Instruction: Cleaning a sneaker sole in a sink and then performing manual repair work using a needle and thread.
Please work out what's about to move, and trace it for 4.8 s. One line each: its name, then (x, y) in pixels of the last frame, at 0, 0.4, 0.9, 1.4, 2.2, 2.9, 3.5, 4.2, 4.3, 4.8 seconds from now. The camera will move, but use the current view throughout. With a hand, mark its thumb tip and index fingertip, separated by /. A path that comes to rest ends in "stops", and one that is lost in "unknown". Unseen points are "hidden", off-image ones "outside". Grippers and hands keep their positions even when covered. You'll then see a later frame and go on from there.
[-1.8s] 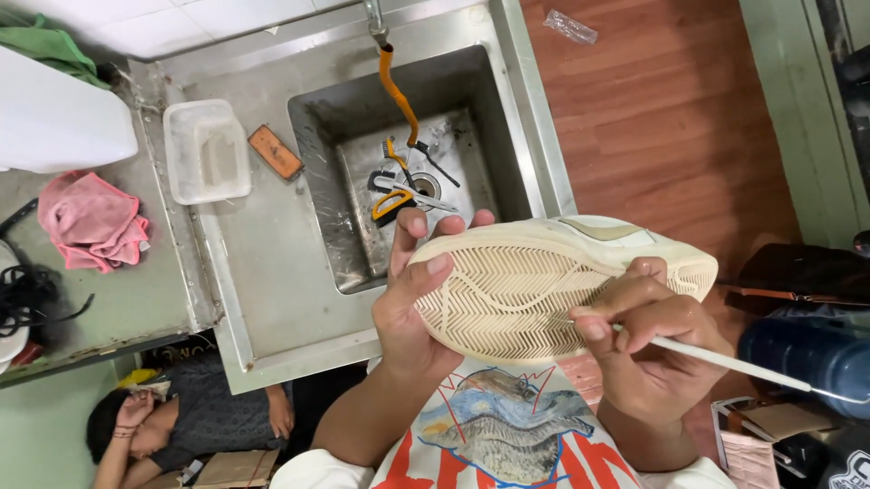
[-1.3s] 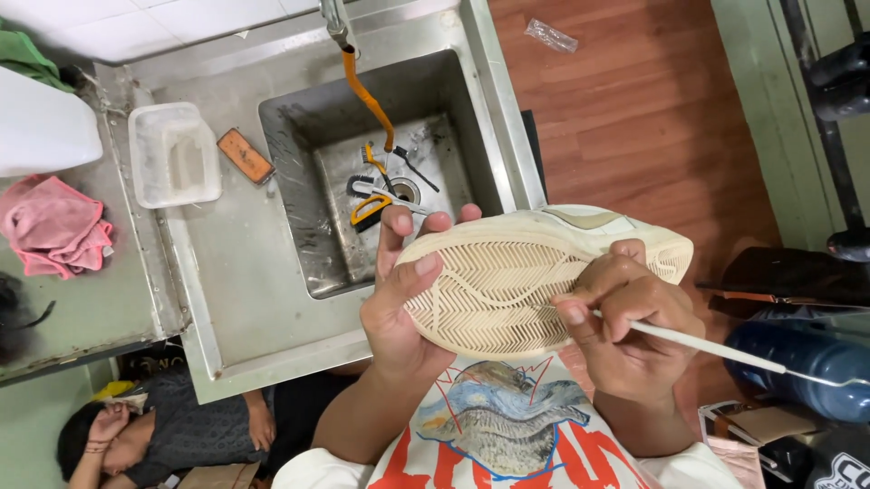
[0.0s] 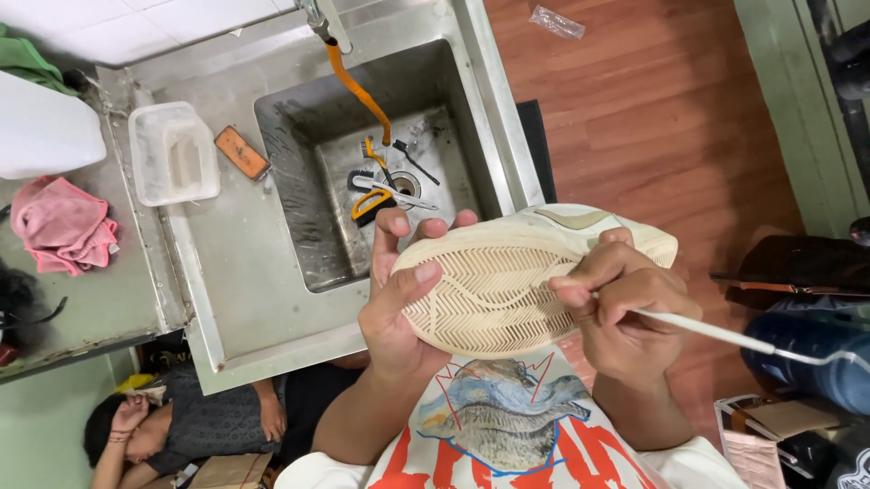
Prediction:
white sneaker with cream sole: (527, 281) (537, 268) (539, 266) (537, 271) (544, 276) (558, 279) (524, 248) (530, 255) (527, 249) (521, 229)
white-handled metal pick tool: (700, 327) (741, 319) (722, 336) (718, 341) (719, 350) (719, 363) (746, 297) (671, 304) (673, 309) (684, 309)
left hand: (431, 270)/(402, 238) (410, 251)/(386, 222) (410, 243)/(385, 216) (414, 249)/(388, 220) (421, 252)/(398, 222) (443, 248)/(417, 220) (440, 214)/(411, 194) (438, 234)/(406, 207) (440, 248)/(400, 220) (417, 266)/(370, 235)
right hand: (560, 281)/(607, 321) (617, 289)/(664, 309) (595, 312)/(632, 340) (591, 319)/(634, 345) (593, 329)/(639, 355) (586, 333)/(625, 360) (646, 261)/(685, 287) (555, 287)/(584, 308) (556, 285)/(586, 311) (566, 290)/(605, 309)

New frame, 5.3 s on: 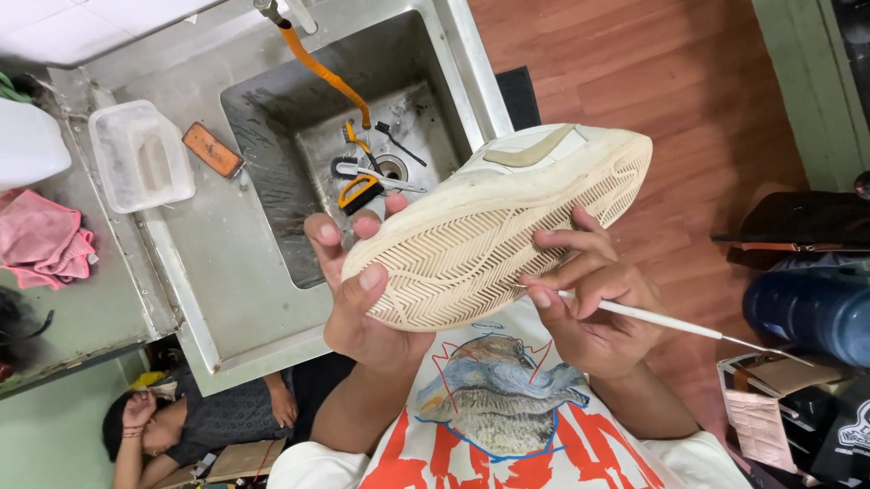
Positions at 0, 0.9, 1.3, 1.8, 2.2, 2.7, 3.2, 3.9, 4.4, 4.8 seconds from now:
white-handled metal pick tool: (652, 318) (652, 331) (674, 319) (647, 331) (652, 331) (652, 330) (652, 324) (658, 321) (658, 319) (652, 326)
left hand: (380, 271)/(331, 242) (365, 282)/(327, 254) (367, 291)/(324, 266) (371, 296)/(330, 273) (378, 300)/(332, 275) (379, 290)/(337, 264) (380, 280)/(340, 255) (386, 278)/(347, 256) (380, 271)/(344, 251) (382, 265)/(345, 245)
right hand: (532, 286)/(576, 314) (544, 291)/(587, 323) (560, 286)/(607, 317) (546, 293)/(583, 321) (549, 292)/(587, 324) (551, 292)/(585, 319) (554, 284)/(588, 316) (550, 281)/(588, 313) (556, 284)/(591, 314) (546, 285)/(576, 324)

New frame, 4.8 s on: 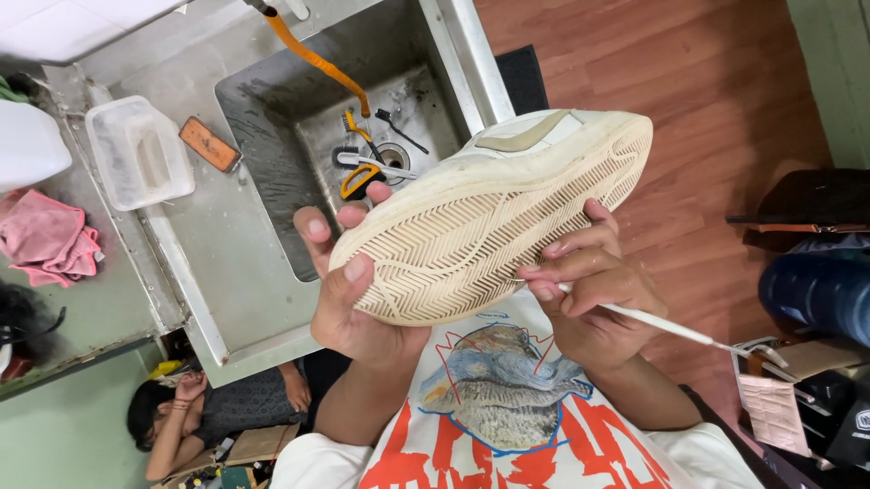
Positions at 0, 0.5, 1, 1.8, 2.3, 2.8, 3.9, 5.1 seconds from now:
white sneaker with cream sole: (492, 215) (507, 225) (533, 226) (628, 236) (637, 237) (655, 244) (647, 247) (685, 233)
white-handled metal pick tool: (650, 319) (810, 264) (746, 225) hidden hidden hidden hidden hidden
left hand: (365, 262)/(326, 243) (333, 236)/(312, 215) (342, 249)/(319, 228) (515, 279)/(394, 162) (505, 268)/(431, 186) (510, 254)/(507, 263) (503, 271)/(491, 246) (395, 191)/(390, 198)
right hand: (540, 278)/(571, 317) outside/(840, 248) (754, 261)/(721, 112) (818, 326)/(862, 199) (816, 329)/(856, 197) (736, 306)/(774, 385) (764, 348)/(757, 375) (762, 321)/(827, 352)

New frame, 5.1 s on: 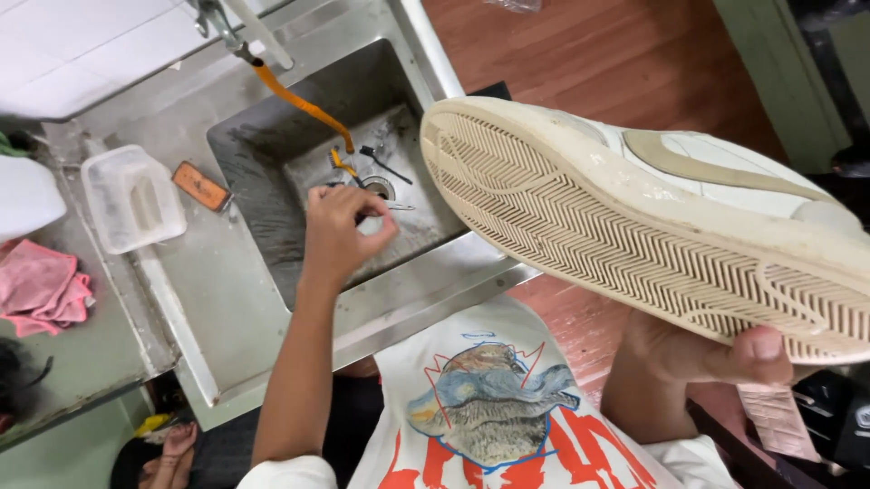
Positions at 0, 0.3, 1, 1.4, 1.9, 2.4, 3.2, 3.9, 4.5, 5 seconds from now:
white sneaker with cream sole: (639, 228) (647, 218) (597, 220) (550, 224) (486, 261) (416, 303) (395, 309) (399, 290) (401, 267) (400, 250)
white-handled metal pick tool: hidden hidden hidden (773, 270) (688, 310) (612, 422) (516, 471) (481, 422) (479, 391) (538, 398)
left hand: (383, 217)/(378, 225) (367, 253)/(366, 248) (355, 229)/(356, 228) (280, 224)/(325, 137) (316, 294)/(297, 231) (276, 345)/(263, 276) (298, 362)/(289, 286) (322, 368)/(310, 289) (332, 350)/(319, 269) (340, 339)/(324, 257)
right hand: (714, 301)/(768, 319) (736, 292)/(800, 296) (766, 291)/(786, 195) (698, 268)/(699, 182) (678, 276)/(661, 232) (637, 485)/(619, 463) (471, 417)/(505, 457) (451, 412)/(489, 438) (457, 368)/(497, 404) (477, 369)/(526, 374)

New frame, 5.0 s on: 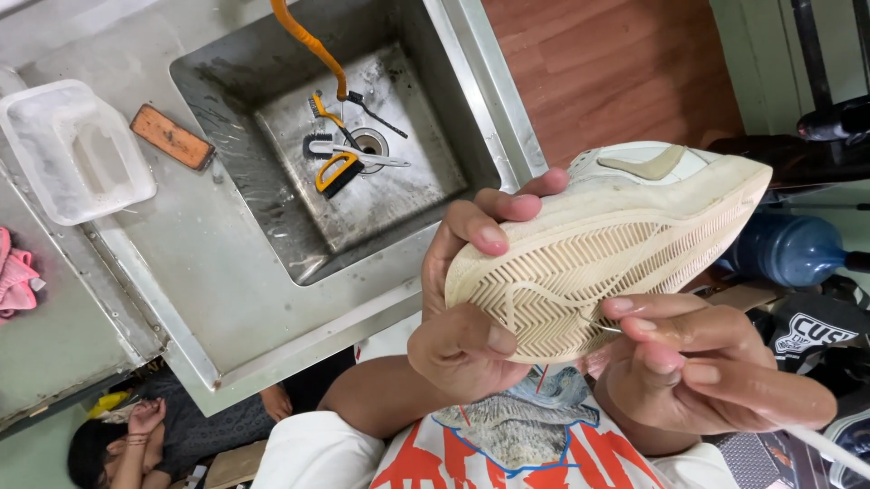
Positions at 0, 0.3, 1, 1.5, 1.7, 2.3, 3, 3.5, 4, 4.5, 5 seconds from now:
white sneaker with cream sole: (605, 244) (609, 240) (609, 245) (612, 257) (615, 266) stops
white-handled metal pick tool: (741, 399) (745, 396) (754, 395) (766, 404) (767, 414) (770, 422) (773, 409) (769, 410) (762, 414) (760, 413) (765, 398)
left hand: (511, 348)/(495, 252) (514, 345)/(501, 249) (509, 344)/(499, 250) (521, 355)/(512, 266) (520, 357)/(514, 269) stops
right hand: (641, 366)/(713, 372) (646, 353)/(718, 371) (654, 340)/(711, 365) (663, 344)/(721, 372) (661, 350)/(716, 379) (669, 353)/(717, 381) (669, 348)/(722, 376) (665, 349)/(709, 370) (657, 352)/(706, 374) (654, 348)/(705, 371) (663, 342)/(706, 361)

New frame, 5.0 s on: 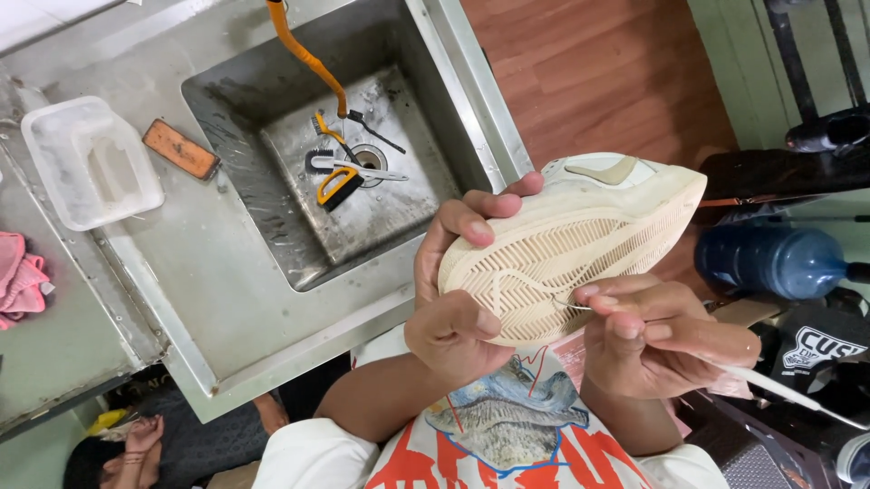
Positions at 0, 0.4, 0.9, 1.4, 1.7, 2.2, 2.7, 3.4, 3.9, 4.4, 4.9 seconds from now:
white sneaker with cream sole: (571, 244) (567, 241) (565, 238) (574, 244) (586, 251) (597, 263) (595, 271) (594, 277) (599, 290) (602, 295) (590, 297)
white-handled metal pick tool: (720, 365) (717, 357) (716, 363) (720, 365) (725, 370) (743, 378) (740, 377) (740, 376) (751, 367) (715, 420) (736, 379)
left hand: (490, 331)/(482, 247) (488, 326)/(480, 242) (483, 322)/(476, 239) (493, 328)/(487, 245) (503, 333)/(498, 251) (512, 336)/(512, 257) (512, 340)/(514, 261) (511, 341)/(518, 261) (502, 330)/(523, 254) (503, 339)/(522, 263) (485, 316)/(503, 246)
right hand: (625, 317)/(668, 335) (626, 318)/(667, 328) (621, 315)/(666, 332) (625, 318)/(666, 334) (632, 324)/(669, 340) (641, 328)/(680, 343) (636, 324)/(674, 341) (641, 332)/(660, 343) (632, 324)/(671, 345) (598, 355)/(622, 370) (631, 330)/(682, 366)

